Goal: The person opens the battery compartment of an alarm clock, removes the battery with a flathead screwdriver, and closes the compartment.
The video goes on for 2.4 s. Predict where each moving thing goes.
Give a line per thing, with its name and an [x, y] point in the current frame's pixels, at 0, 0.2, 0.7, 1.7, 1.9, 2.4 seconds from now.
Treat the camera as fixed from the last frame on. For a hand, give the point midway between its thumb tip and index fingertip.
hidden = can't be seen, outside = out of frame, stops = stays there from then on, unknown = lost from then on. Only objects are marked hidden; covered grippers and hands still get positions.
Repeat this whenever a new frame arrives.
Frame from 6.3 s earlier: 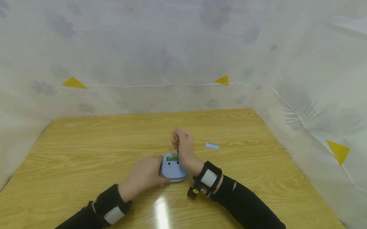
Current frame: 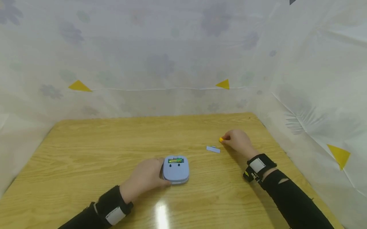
right hand: [223, 141] [223, 142] [223, 142] [223, 142] [223, 141] [214, 138]

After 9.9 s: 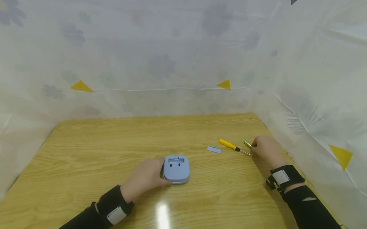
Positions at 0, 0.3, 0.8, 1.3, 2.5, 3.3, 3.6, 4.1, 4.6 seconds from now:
right hand: [256, 150] [255, 149] [255, 148] [248, 142] [217, 143] [216, 149] [216, 149] [217, 149] [214, 147]

